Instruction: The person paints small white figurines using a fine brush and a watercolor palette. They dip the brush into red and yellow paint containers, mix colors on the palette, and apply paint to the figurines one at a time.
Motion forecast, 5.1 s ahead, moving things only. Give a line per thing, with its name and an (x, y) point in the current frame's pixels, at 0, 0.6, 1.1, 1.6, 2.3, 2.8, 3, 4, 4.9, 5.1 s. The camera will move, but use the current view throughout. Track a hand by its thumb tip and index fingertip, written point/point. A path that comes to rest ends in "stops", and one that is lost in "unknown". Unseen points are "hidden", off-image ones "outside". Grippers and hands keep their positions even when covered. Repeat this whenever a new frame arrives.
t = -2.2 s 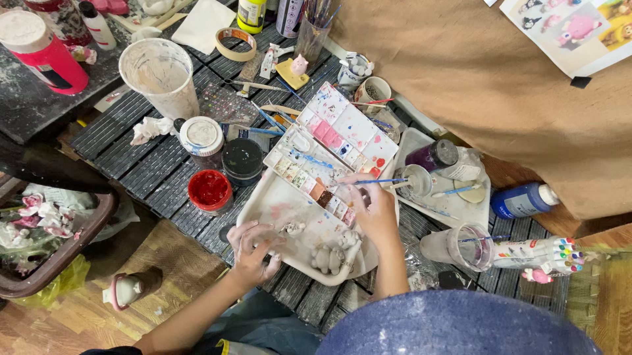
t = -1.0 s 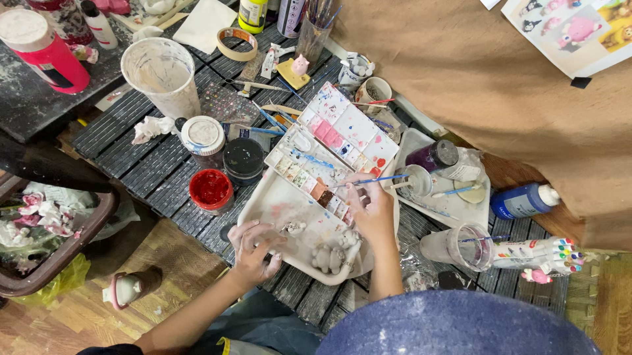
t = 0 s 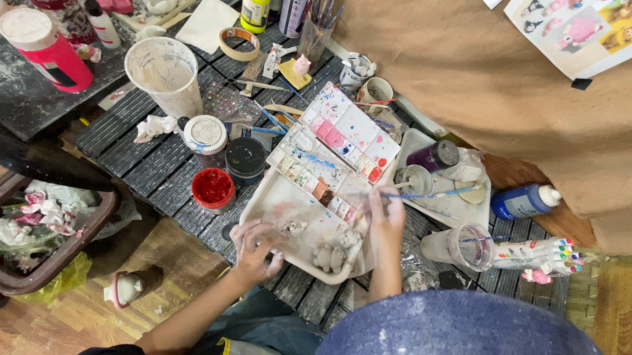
blue fine paintbrush: (393, 195) (379, 244) (373, 258) (393, 271) (403, 278) (360, 273) (388, 290) (432, 323) (409, 240) (411, 228)
red paint jar: (213, 190) (213, 190) (213, 190) (213, 190) (213, 190) (213, 190) (226, 192) (215, 218) (279, 296) (280, 300)
white plastic tray: (300, 223) (303, 221) (304, 226) (307, 234) (311, 285) stops
left hand: (282, 251)/(282, 240) (282, 246)/(282, 232) (284, 240)/(279, 221) (287, 275)/(285, 245) (218, 265)/(200, 239) (232, 236)/(216, 215) (224, 224)/(199, 202) (241, 237)/(214, 204) (279, 318)/(282, 274) (279, 322)/(282, 271)
right hand: (373, 191)/(373, 190) (368, 239)/(367, 234) (361, 254)/(363, 249) (387, 267)/(388, 261) (401, 268)/(396, 259) (354, 259)/(354, 246) (386, 266)/(382, 252) (425, 316)/(425, 310) (401, 243)/(404, 228) (398, 239)/(405, 223)

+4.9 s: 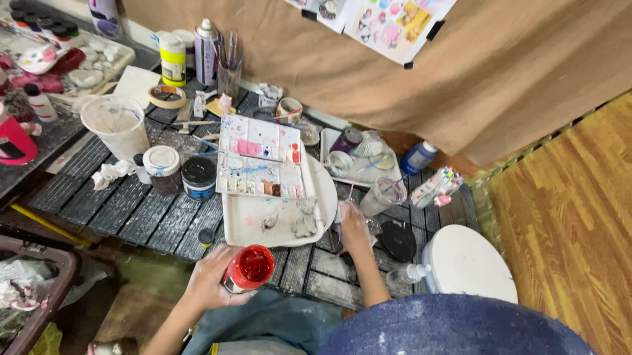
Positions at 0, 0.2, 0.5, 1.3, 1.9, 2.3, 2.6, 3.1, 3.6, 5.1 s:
blue fine paintbrush: (348, 212) (347, 204) (349, 215) (356, 259) (353, 261) (352, 259) (342, 258) (306, 258) (235, 251) (225, 241)
red paint jar: (249, 269) (250, 272) (262, 272) (307, 265) (310, 279) (309, 271) (301, 270) (261, 266) (194, 254) (160, 206)
white jar lid: (342, 212) (340, 212) (358, 221) (332, 261) (339, 263) (334, 260) (325, 262) (287, 256) (217, 244) (155, 195)
left hand: (255, 292)/(247, 254) (256, 294)/(247, 250) (268, 292)/(257, 249) (306, 288)/(304, 243) (310, 287)/(320, 271) (312, 294)/(314, 258) (304, 294)/(308, 250) (262, 294)/(270, 248) (198, 283)/(209, 231) (211, 243)/(199, 223)
right hand: (343, 218)/(341, 204) (341, 216)/(341, 201) (351, 233)/(368, 217) (330, 256)/(336, 249) (329, 249)/(339, 252) (328, 244)/(340, 250) (320, 257)/(330, 252) (276, 258)/(291, 238) (213, 267)/(222, 225) (205, 231)/(210, 221)

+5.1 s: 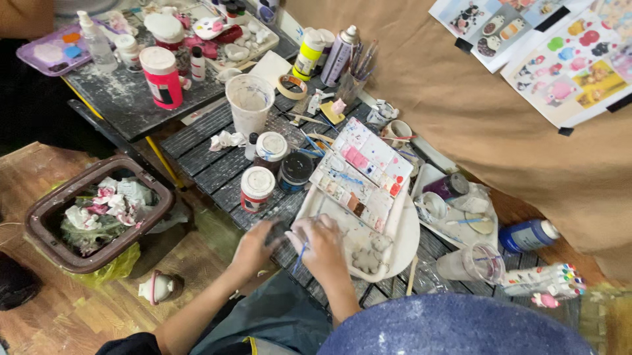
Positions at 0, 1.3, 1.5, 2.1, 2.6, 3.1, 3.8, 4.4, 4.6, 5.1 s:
blue fine paintbrush: (302, 250) (371, 272) (372, 277) (397, 261) (393, 254) (411, 259) (415, 259) (420, 271) (401, 251) (390, 246)
small yellow paint bottle: hidden (327, 257) (330, 259) (334, 238) (347, 200) (352, 189) (353, 189) (358, 189) stops
small black bottle cap: (275, 230) (344, 257) (347, 260) (375, 246) (373, 237) (402, 238) (403, 245) (405, 242) stops
left hand: (282, 240)/(279, 217) (335, 275)/(336, 252) (334, 275)/(334, 259) (329, 251)/(340, 228) (339, 206)/(352, 189) (343, 195)/(351, 179) (345, 192)/(354, 180) (351, 191)/(360, 181) stops
right hand: (288, 233)/(296, 226) (343, 269)/(357, 242) (345, 273)/(348, 249) (366, 257)/(386, 245) (369, 248)/(382, 233) (396, 247)/(412, 236) (396, 251)/(410, 240) (418, 248)/(413, 240) (398, 238)/(393, 234) (386, 234)/(383, 230)

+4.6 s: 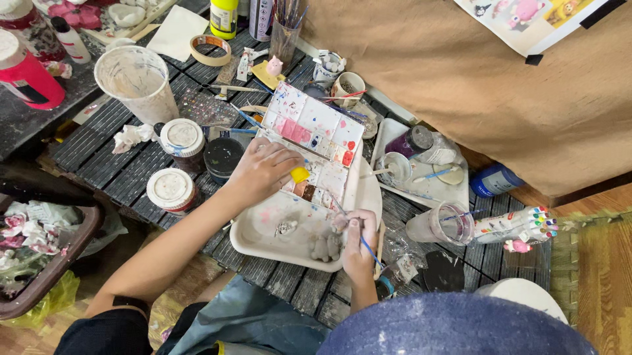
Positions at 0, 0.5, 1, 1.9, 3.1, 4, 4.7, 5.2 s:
blue fine paintbrush: (359, 235) (347, 231) (342, 227) (340, 227) (342, 223) (383, 254) (389, 232) (381, 260)
small yellow paint bottle: (299, 175) (301, 175) (301, 175) (304, 177) (301, 173) (297, 175) (304, 203) (334, 242)
small black bottle cap: (364, 222) (364, 219) (364, 219) (364, 219) (364, 219) (362, 219) (367, 222) (353, 248)
left hand: (292, 176)/(300, 163) (294, 176)/(302, 163) (293, 174)/(303, 161) (293, 173)/(307, 165) (294, 175)/(299, 161) (297, 192)/(297, 171) (301, 222)/(305, 199) (329, 260)/(336, 232)
right hand: (355, 220)/(349, 217) (341, 218)/(337, 214) (337, 216)/(336, 211) (332, 216)/(331, 211) (334, 212)/(333, 207) (377, 234)/(370, 223) (359, 227)/(385, 218) (345, 261)/(374, 241)

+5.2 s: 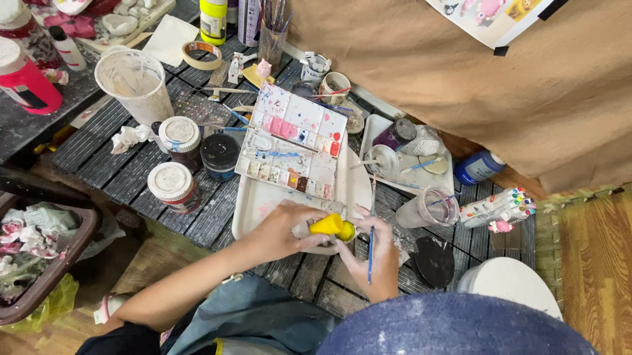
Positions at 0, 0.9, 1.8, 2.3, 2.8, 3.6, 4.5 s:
blue fine paintbrush: (371, 240) (367, 240) (360, 246) (322, 231) (318, 227) (338, 189) (334, 186)
small yellow paint bottle: (327, 225) (320, 245) (316, 235) (292, 223) (285, 223) hidden hidden
small black bottle cap: (346, 231) (337, 242) (329, 234) (303, 220) (295, 221) (222, 209) (215, 200)
left hand: (323, 241)/(328, 216) (318, 235)/(326, 248) (313, 225)/(312, 226) (288, 220)/(289, 212) (281, 221)/(281, 212) (231, 219)/(223, 202) (257, 223)/(261, 199)
right hand: (338, 244)/(364, 223) (338, 254)/(359, 238) (332, 245)/(353, 237) (306, 222)/(317, 220) (296, 218)/(314, 215) (328, 182)/(323, 183) (325, 181)/(320, 186)

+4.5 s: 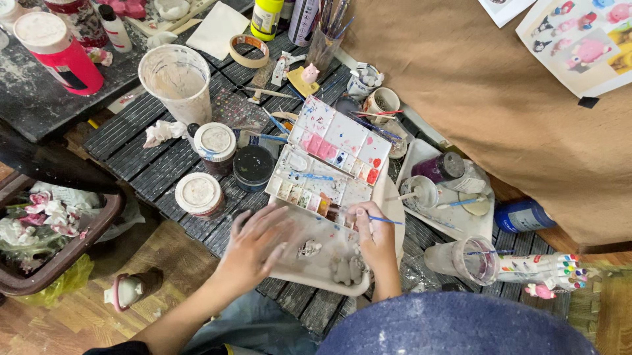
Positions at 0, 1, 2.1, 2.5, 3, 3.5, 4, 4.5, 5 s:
blue fine paintbrush: (368, 217) (371, 205) (369, 203) (366, 208) (370, 205) (370, 201) (371, 190) (365, 183) (368, 184)
right hand: (360, 210)/(353, 213) (359, 198)/(353, 202) (359, 196)/(349, 199) (356, 201)/(349, 206) (363, 200)/(356, 201) (361, 195)/(356, 199) (360, 185)/(357, 189) (354, 180)/(352, 184) (365, 180)/(356, 182)

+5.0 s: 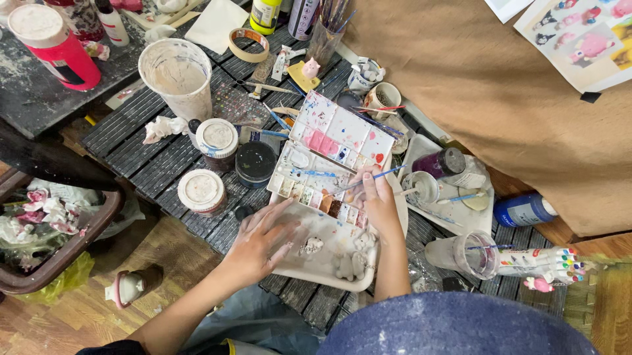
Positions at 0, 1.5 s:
blue fine paintbrush: (370, 178) (377, 194)
right hand: (367, 175)/(359, 177) (365, 195)/(360, 192)

